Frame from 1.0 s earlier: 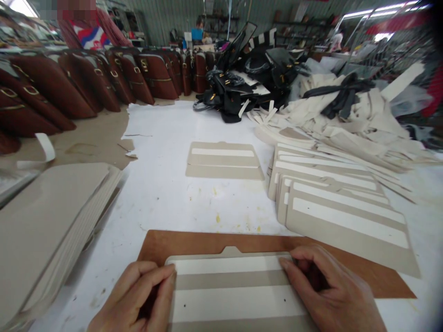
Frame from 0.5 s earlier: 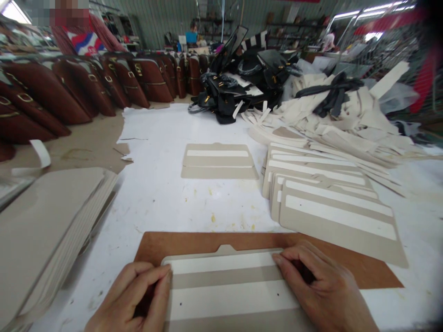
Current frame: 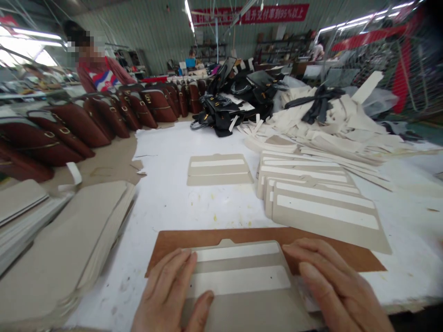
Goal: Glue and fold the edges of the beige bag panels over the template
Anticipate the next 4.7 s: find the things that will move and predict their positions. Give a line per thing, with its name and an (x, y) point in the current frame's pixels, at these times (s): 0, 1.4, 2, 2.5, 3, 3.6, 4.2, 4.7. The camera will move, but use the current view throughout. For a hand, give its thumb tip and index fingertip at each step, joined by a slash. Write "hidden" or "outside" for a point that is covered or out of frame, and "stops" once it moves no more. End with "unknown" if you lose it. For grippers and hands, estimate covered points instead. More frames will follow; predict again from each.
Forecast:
beige bag panel: (239, 286) (223, 282) (355, 235) (324, 221) stops
beige bag panel: (218, 165) (218, 165) (218, 165) (218, 165) (213, 167) (215, 169) (210, 173) (203, 204)
white reinforcement strip: (234, 251) (218, 247) (331, 197) (308, 197) stops
left hand: (211, 297)/(204, 260) (175, 292)/(163, 261) (290, 257)/(274, 205) (221, 257)/(217, 215) (196, 236)/(197, 215) (202, 239)/(204, 217) (203, 239)/(206, 219) (184, 228)/(168, 209)
right hand: (304, 265)/(288, 252) (265, 284)/(267, 254) unknown

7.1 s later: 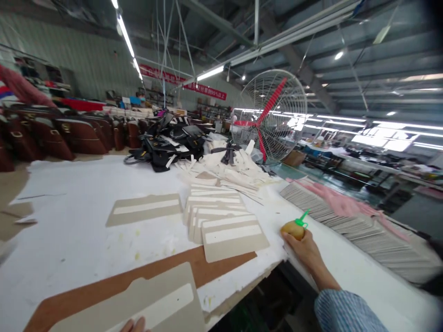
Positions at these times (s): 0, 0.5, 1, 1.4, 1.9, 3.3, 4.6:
beige bag panel: hidden outside outside outside (142, 330) (144, 329) outside
glue bottle with green nozzle: (293, 230) (262, 246) (208, 266) (124, 296) (110, 299) (89, 299) (82, 303)
right hand: (283, 230)/(297, 228) (262, 253)/(262, 233) unknown

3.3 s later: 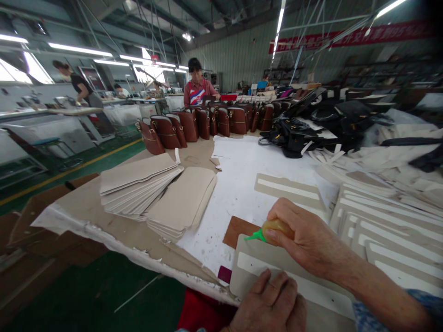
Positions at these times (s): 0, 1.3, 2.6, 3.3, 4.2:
beige bag panel: (291, 279) (289, 284) (292, 289) (292, 291) (288, 286)
glue bottle with green nozzle: (276, 231) (271, 229) (308, 238) (321, 242) (385, 267)
left hand: (302, 310)/(301, 300) (303, 313)/(301, 299) (308, 328)/(301, 300) (306, 324)/(301, 300) (308, 331)/(302, 298)
right hand: (271, 228)/(272, 230) (267, 228)/(267, 228) (300, 234)/(304, 237) (312, 238)/(323, 244) (365, 257)/(376, 264)

